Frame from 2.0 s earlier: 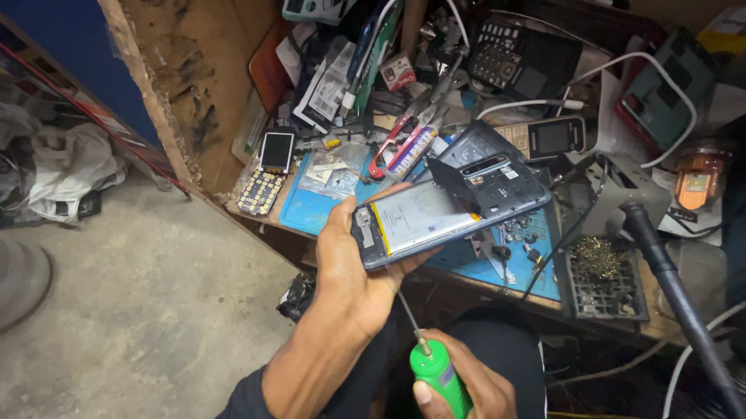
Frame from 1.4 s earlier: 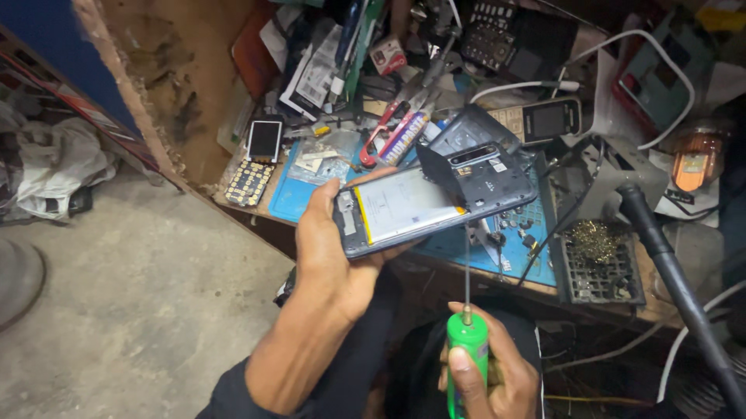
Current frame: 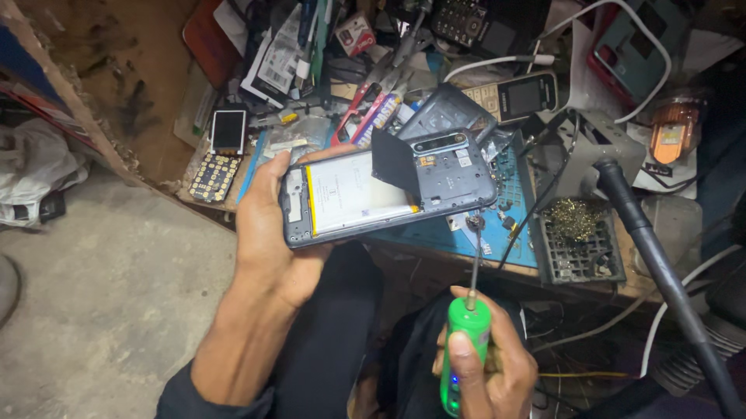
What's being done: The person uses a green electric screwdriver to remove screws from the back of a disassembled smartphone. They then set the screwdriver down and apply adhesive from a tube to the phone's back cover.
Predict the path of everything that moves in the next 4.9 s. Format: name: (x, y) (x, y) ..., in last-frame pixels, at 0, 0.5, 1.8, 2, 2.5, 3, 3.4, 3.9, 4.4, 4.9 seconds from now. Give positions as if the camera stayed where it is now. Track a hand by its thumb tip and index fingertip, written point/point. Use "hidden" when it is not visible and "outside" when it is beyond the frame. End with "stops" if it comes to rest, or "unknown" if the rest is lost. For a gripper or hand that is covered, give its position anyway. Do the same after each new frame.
opened smartphone with exposed battery: (388, 187) (393, 214) (406, 286) (399, 285) (389, 294) (388, 294) (389, 293) (388, 296) (421, 283) (438, 281)
green electric screwdriver: (467, 331) (478, 333) (418, 347) (413, 345) (407, 348) (404, 342) (404, 342) (409, 344) (443, 342) (450, 345)
left hand: (281, 155)/(346, 149) (281, 193)/(344, 174) (367, 249)/(373, 228) (372, 245)/(389, 232) (360, 238)/(376, 233) (352, 232)/(370, 226) (352, 228)/(372, 222) (363, 218)/(383, 212) (323, 240)/(354, 244) (360, 275)/(354, 272)
right hand: (458, 333)/(460, 293) (482, 342)/(473, 287) (418, 363)/(398, 318) (409, 363)/(392, 319) (406, 369)/(384, 328) (408, 365)/(383, 325) (410, 367)/(383, 328) (419, 369)/(382, 328) (449, 363)/(416, 318) (449, 359)/(427, 314)

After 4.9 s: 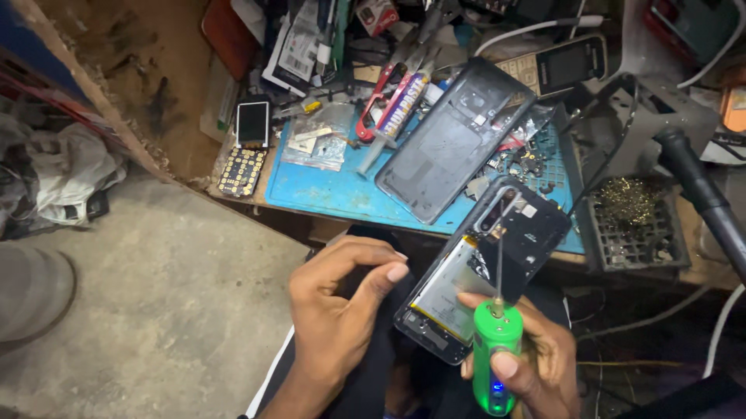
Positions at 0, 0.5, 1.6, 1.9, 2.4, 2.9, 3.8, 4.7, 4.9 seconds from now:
opened smartphone with exposed battery: (481, 270) (535, 278) (439, 270) (431, 264) (405, 244) (392, 224) stops
green electric screwdriver: (497, 339) (523, 363) (537, 324) (522, 330) (514, 324) (426, 358) (417, 356) (401, 366) (397, 368)
left hand: (398, 266)/(392, 263) (426, 285)/(439, 264) (400, 271)/(402, 242) (388, 252)/(394, 249) (393, 258)/(375, 224) (379, 251)/(367, 226) (372, 251)/(363, 225) (376, 248)/(363, 220) (378, 248)/(364, 221)
right hand: (497, 356)/(469, 304) (516, 379)/(505, 319) (548, 338)/(527, 280) (513, 345)/(511, 284) (505, 325)/(509, 279) (420, 370)/(410, 326) (407, 370)/(407, 326) (387, 382)/(390, 338) (378, 387)/(385, 340)

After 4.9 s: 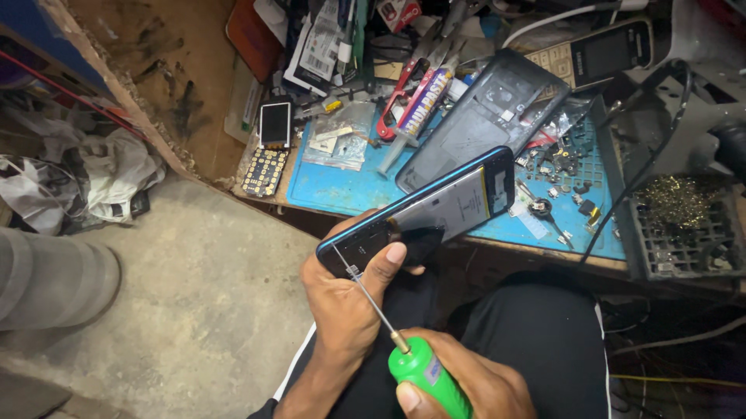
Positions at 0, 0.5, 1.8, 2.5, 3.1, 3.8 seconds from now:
green electric screwdriver: (422, 369) (422, 368) (461, 346) (495, 328) (509, 317) (506, 318)
right hand: (402, 387)/(409, 340) (403, 387)/(410, 338) (447, 353)/(448, 317) (484, 332)/(483, 296) (499, 322)/(497, 287) (491, 323)/(489, 288)

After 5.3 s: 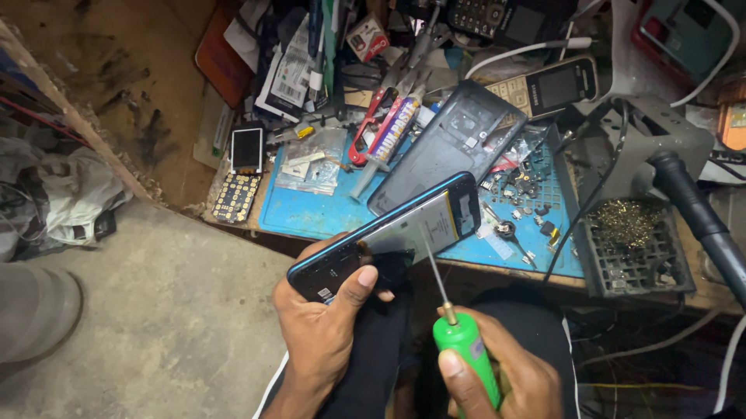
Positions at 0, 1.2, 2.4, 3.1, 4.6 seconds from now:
opened smartphone with exposed battery: (386, 240) (369, 252) (467, 321) (438, 340) (255, 209)
green electric screwdriver: (462, 348) (420, 386) (511, 369) (488, 381) (445, 364)
left hand: (372, 270)/(359, 242) (294, 247)/(311, 250) (318, 254)/(313, 242) (408, 332)/(425, 304) (249, 246)/(224, 224)
right hand: (447, 355)/(449, 319) (398, 407)/(403, 351) (531, 388)/(495, 309) (506, 411)/(465, 343) (441, 372)/(427, 331)

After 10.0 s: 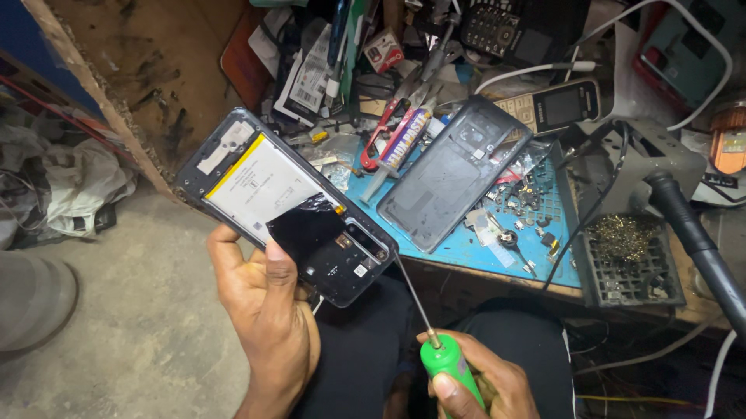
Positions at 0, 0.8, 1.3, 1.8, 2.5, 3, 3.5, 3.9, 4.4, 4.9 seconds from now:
opened smartphone with exposed battery: (288, 207) (298, 210) (299, 211) (361, 258) (367, 261) (439, 317) (449, 330) (446, 330) (407, 343) (402, 296)
green electric screwdriver: (446, 368) (448, 370) (450, 369) (457, 367) (437, 385) (505, 380) (498, 383) (496, 381) (469, 382) (505, 360)
left hand: (276, 246)/(255, 218) (290, 249)/(264, 221) (293, 252)/(264, 221) (331, 260)/(288, 202) (371, 280)/(386, 280) (405, 334)/(406, 355) (417, 305)/(415, 317) (366, 258)/(330, 200) (399, 281)/(386, 235) (373, 271)/(361, 234)
right hand: (440, 377)/(433, 335) (441, 380)/(433, 338) (444, 377)/(436, 336) (453, 383)/(442, 339) (434, 406)/(418, 360) (523, 411)/(489, 340) (502, 406)/(479, 341) (501, 403)/(474, 340) (476, 409)/(444, 350) (515, 375)/(493, 314)

